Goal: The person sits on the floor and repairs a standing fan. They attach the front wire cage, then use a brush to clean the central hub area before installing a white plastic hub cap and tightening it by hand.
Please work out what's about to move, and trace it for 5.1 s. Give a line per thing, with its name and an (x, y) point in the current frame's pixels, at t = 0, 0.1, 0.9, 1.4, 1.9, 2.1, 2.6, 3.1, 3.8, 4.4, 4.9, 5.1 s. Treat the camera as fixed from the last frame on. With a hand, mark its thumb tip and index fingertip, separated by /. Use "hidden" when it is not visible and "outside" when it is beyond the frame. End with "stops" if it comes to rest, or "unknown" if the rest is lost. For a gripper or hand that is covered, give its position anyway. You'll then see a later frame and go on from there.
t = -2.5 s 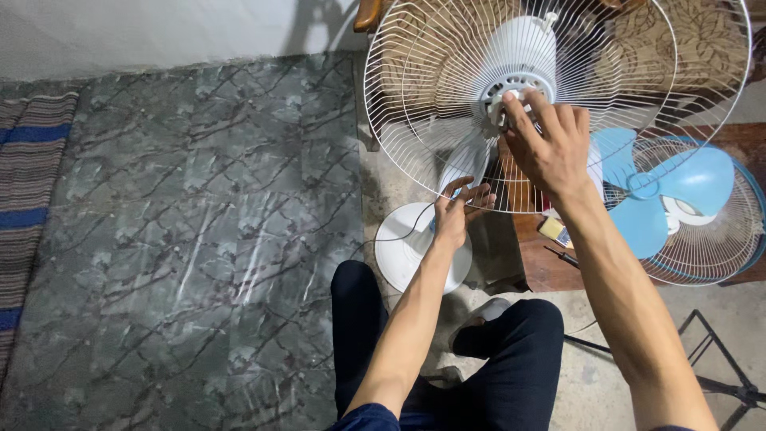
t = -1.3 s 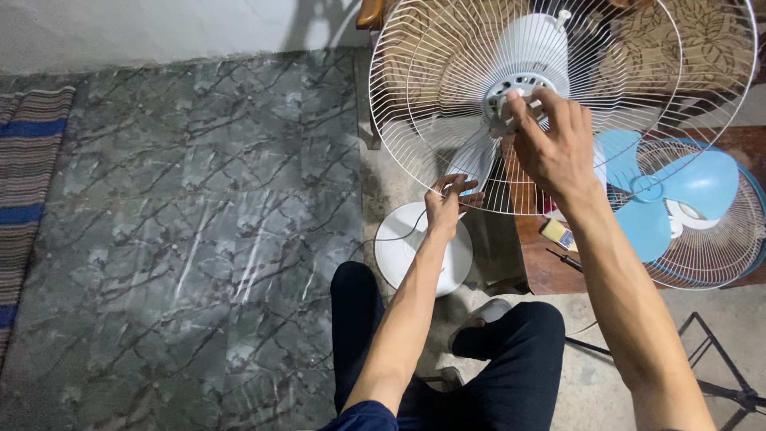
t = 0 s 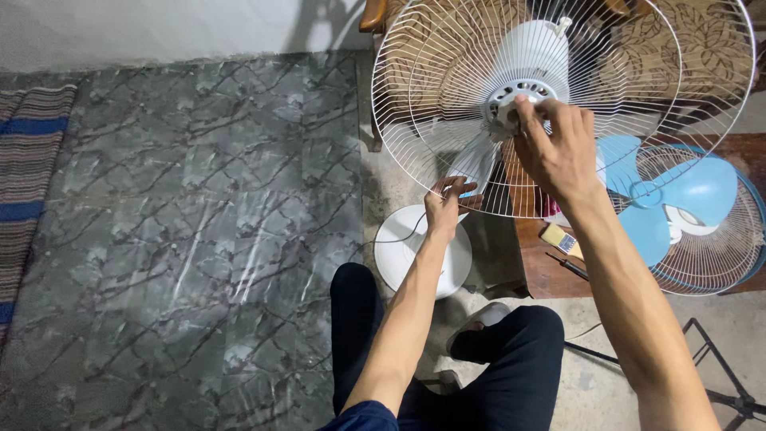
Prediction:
right hand: (521, 134)/(520, 96) (517, 135)/(525, 95) (525, 135)/(522, 97) (519, 139)/(540, 102) (529, 126)/(534, 102) (533, 120)/(539, 105) (529, 118)/(543, 121) (529, 120)/(538, 116) (540, 138)/(544, 125) (544, 140)/(547, 119) (535, 140)/(547, 130) (525, 144)/(547, 121)

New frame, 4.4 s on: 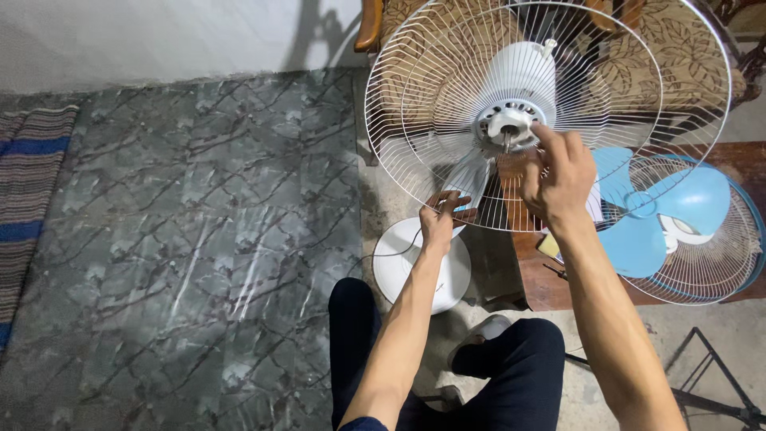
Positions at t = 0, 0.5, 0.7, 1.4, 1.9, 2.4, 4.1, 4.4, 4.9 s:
white wire fan cage: (543, 99) (541, 99) (539, 103) (532, 103) (533, 107) (532, 110) (551, 111) (555, 113) (562, 116)
left hand: (453, 194)/(456, 193) (453, 194)/(456, 193) (453, 194)/(456, 194) (452, 197)/(455, 196) (454, 198)/(455, 197) (452, 198)/(455, 198) (539, 38)/outside unknown
right hand: (534, 152)/(537, 132) (527, 152)/(538, 142) (517, 156)/(537, 133) (502, 153)/(528, 117) (493, 150)/(527, 127) (498, 154)/(526, 125) (504, 166)/(535, 130) (506, 166)/(523, 127) (496, 153)/(538, 138)

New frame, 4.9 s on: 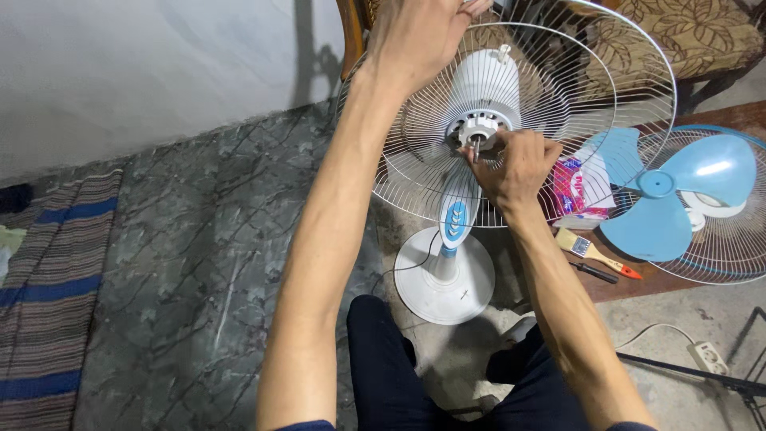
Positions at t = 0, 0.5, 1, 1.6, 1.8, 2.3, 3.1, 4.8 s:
left hand: (465, 11)/(463, 11) (463, 5)/(468, 2) (469, 7)/outside (475, 9)/outside (478, 4)/outside (476, 6)/(472, 4) (476, 9)/(467, 2) (480, 10)/outside
right hand: (466, 151)/(498, 131) (473, 153)/(498, 131) (478, 158)/(488, 120) (454, 150)/(499, 141) (466, 154)/(492, 128) (456, 138)/(497, 148) (477, 159)/(488, 127) (471, 155)/(477, 123)

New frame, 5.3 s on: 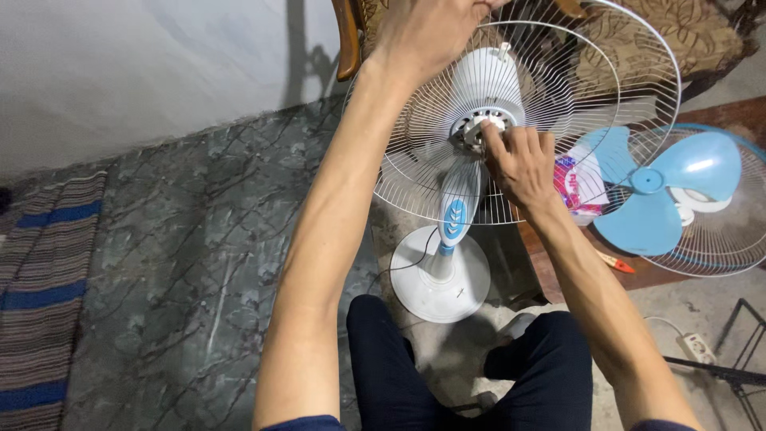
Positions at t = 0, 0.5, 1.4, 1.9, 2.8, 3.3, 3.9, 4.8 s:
white plastic hub nut: (483, 132) (484, 139) (496, 144) (496, 136) (501, 136) (507, 141) (518, 147) (517, 152)
right hand: (489, 149)/(484, 122) (491, 147)/(497, 121) (470, 156)/(518, 140) (505, 161)/(493, 126) (487, 127)/(523, 157) (498, 125)/(518, 159) (542, 101)/(583, 81) (571, 20)/(579, 19)

